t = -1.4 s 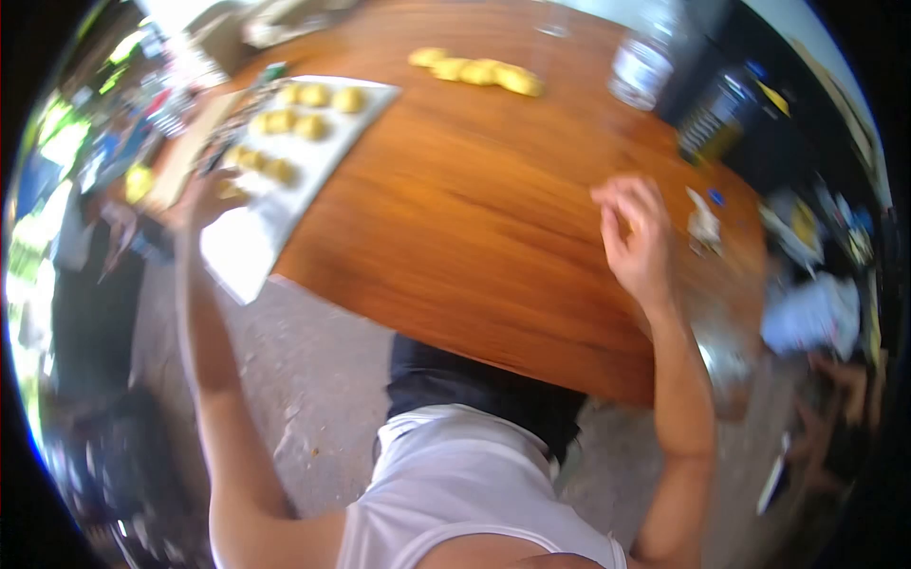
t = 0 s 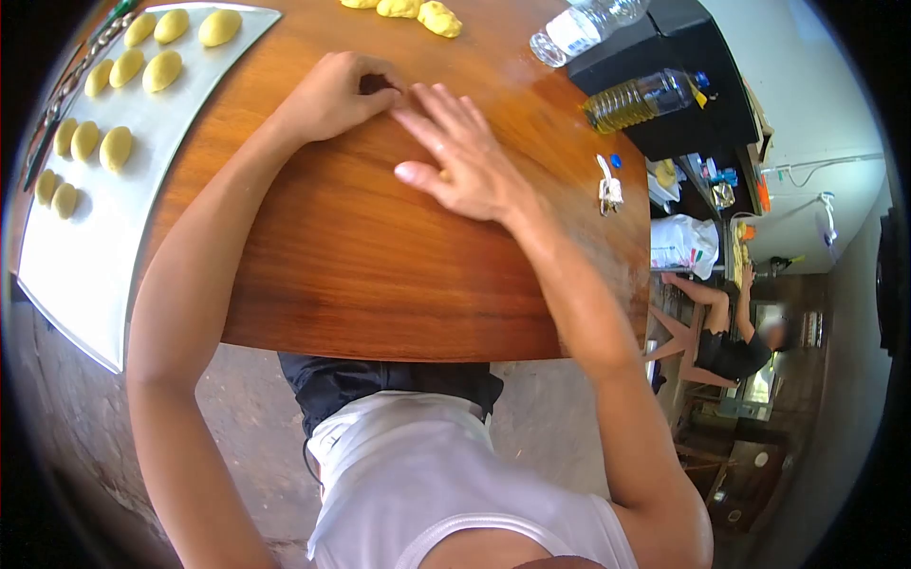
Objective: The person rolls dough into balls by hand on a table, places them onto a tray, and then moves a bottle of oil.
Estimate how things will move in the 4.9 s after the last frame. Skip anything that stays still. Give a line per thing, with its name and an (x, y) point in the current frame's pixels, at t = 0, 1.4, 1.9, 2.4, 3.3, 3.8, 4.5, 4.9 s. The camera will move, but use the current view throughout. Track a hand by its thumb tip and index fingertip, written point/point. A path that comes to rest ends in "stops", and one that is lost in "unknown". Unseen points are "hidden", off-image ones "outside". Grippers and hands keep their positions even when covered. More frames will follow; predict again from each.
yellow dough ball: hidden (481, 214) (430, 129) (443, 150) (434, 153) (431, 147) (456, 155) (558, 196)
left hand: (392, 97)/(394, 88) (507, 154)/(522, 186) (457, 99)/(412, 145) (454, 148)/(469, 143) (446, 157)/(459, 160) (449, 155)/(459, 155) (461, 175)/(467, 130) (492, 130)/(505, 86)
right hand: (396, 174)/(398, 111) (468, 240)/(472, 215) (528, 235)/(536, 210) (677, 54)/(680, 61) (688, 148)/(685, 150) (707, 85)/(700, 85) (692, 96)/(690, 93) (545, 259)/(531, 127)

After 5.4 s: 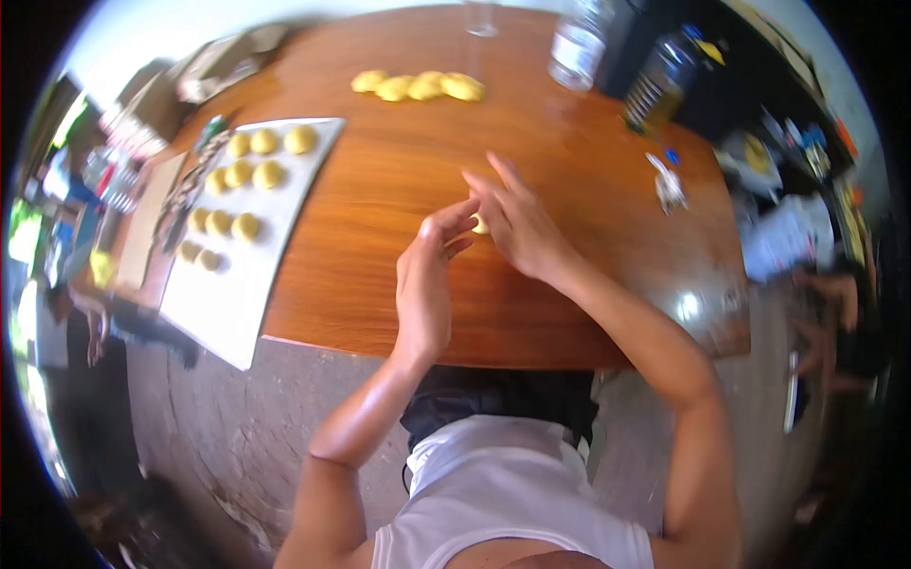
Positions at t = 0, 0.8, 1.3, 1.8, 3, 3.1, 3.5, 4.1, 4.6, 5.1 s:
yellow dough ball: (480, 223) (484, 287) (498, 279) (519, 252) (488, 274) (485, 276) (499, 273) (519, 268) (520, 248) (520, 229)
left hand: (424, 218)/(474, 204) (445, 156)/(445, 151) (444, 154)/(446, 154) (436, 147)/(435, 149) (438, 152)/(435, 156) (441, 154)/(437, 158) (437, 153)/(436, 154) (441, 159)/(439, 160) (470, 198)/(473, 184) (519, 224)/(521, 198)
right hand: (480, 202)/(472, 171) (497, 291)/(485, 254) (510, 287)/(499, 255) (533, 273)/(518, 249) (460, 273)/(441, 251) (495, 304)/(469, 282) (450, 282)/(436, 257) (520, 307)/(506, 285) (474, 243)/(478, 238) (572, 172)/(569, 170)

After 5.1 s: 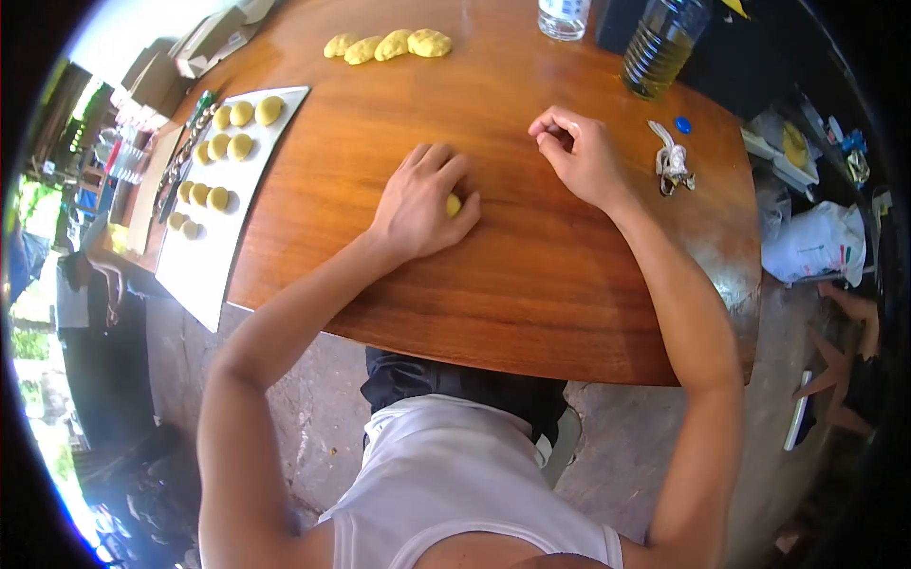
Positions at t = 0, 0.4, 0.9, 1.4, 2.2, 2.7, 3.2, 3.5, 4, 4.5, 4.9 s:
yellow dough ball: (450, 205) (380, 254) (376, 257) (393, 251) (459, 210) (446, 199) (434, 188) (430, 254) (465, 213) hidden hidden
left hand: (468, 196)/(474, 166) (405, 262)/(417, 233) (386, 266)/(408, 227) (400, 272)/(434, 241) (476, 213)/(472, 201) (466, 161)/(460, 151) (459, 181)/(453, 170) (438, 281)/(445, 265) (486, 211)/(492, 185) (477, 179)/(478, 137) (402, 224)/(407, 185)

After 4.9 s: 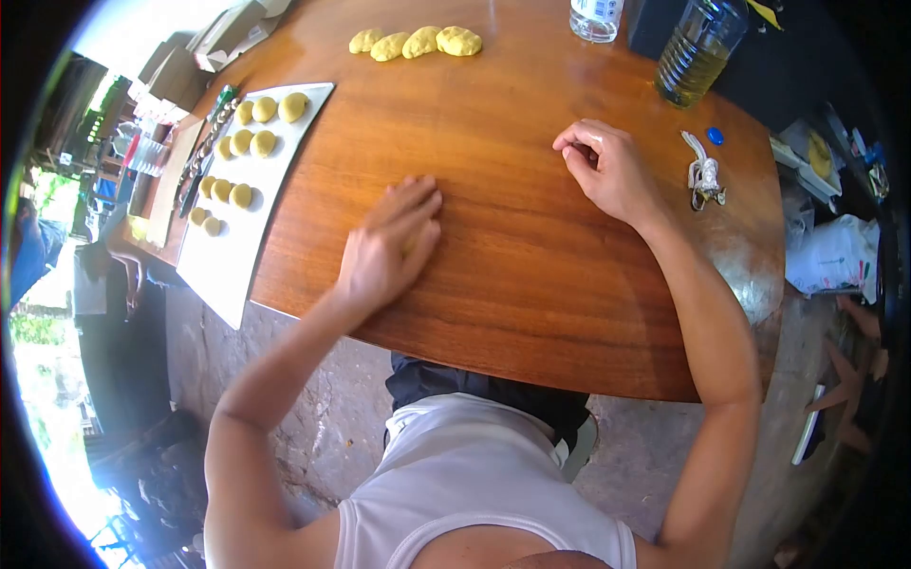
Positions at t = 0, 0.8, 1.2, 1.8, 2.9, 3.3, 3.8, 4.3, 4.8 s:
yellow dough ball: hidden hidden (427, 238) (438, 202) (454, 199) (461, 198) (484, 216) (496, 231) (495, 276)
left hand: (432, 230)/(437, 190) (520, 186)/(510, 141) (436, 216)/(442, 173) (440, 180)/(441, 138) (376, 97)/(387, 106) (385, 100)/(394, 101) stops
right hand: (567, 150)/(563, 147) (570, 157)/(566, 154) (570, 155)/(565, 154) (570, 153)/(566, 150) (399, 285)/(390, 244) (435, 193)/(430, 143) (464, 216)/(463, 166) (485, 240)/(478, 194) (493, 289)/(476, 255)

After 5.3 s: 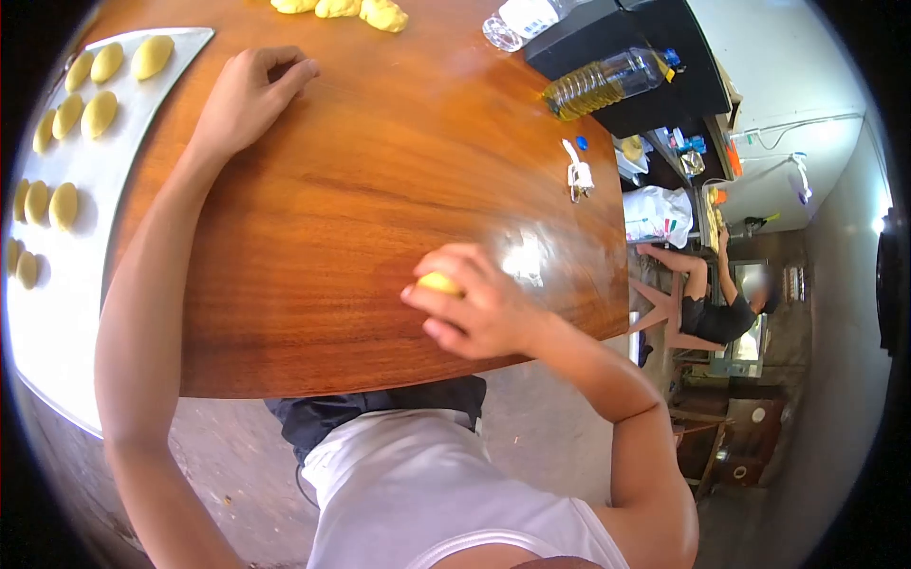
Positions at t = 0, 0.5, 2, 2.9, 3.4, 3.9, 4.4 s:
yellow dough ball: (438, 287) (383, 251) hidden (456, 204) (449, 235) (436, 264) hidden
right hand: (424, 327)/(410, 296) (367, 308)/(352, 269) (341, 211)/(339, 160) (427, 189)/(429, 158) (428, 263)/(419, 230) (425, 267)/(412, 235) (417, 260)/(400, 234)

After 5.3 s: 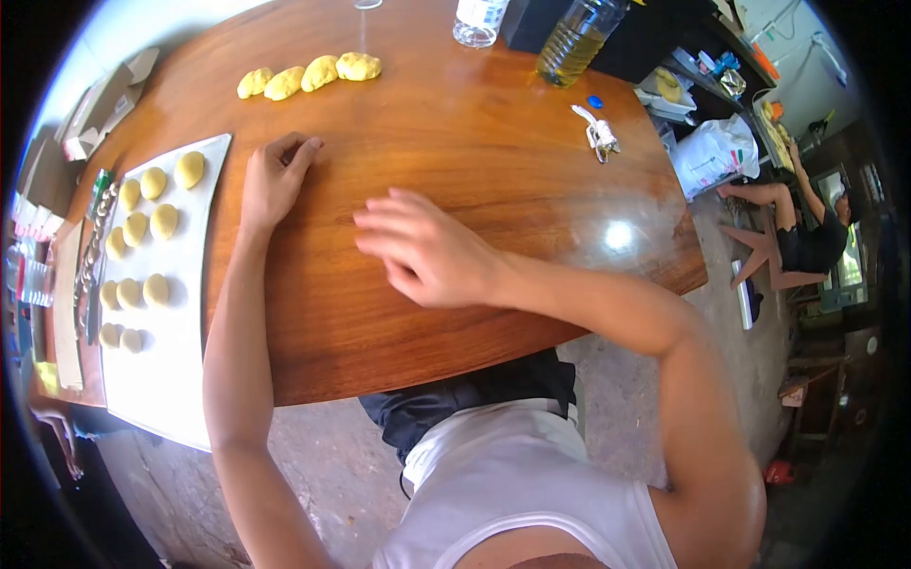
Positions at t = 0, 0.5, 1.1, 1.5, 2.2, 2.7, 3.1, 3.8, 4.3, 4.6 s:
yellow dough ball: hidden hidden hidden (419, 182) (405, 195) (395, 204) (413, 284) (338, 272) hidden hidden
left hand: (316, 140)/(313, 143) (317, 141)/(314, 145) (312, 141)/(313, 144) (313, 140)/(313, 142) (311, 143)/(312, 146) (357, 149)/(357, 140) (447, 295)/(461, 258) (363, 274)/(354, 239) (404, 299)/(403, 262) (396, 186)/(387, 152)
right hand: (388, 263)/(366, 245) (377, 241)/(367, 210) (357, 182)/(355, 161) (414, 199)/(411, 178) (356, 203)/(356, 169) (469, 123)/(461, 123) (476, 127)/(471, 130) (468, 140)/(464, 137) stops

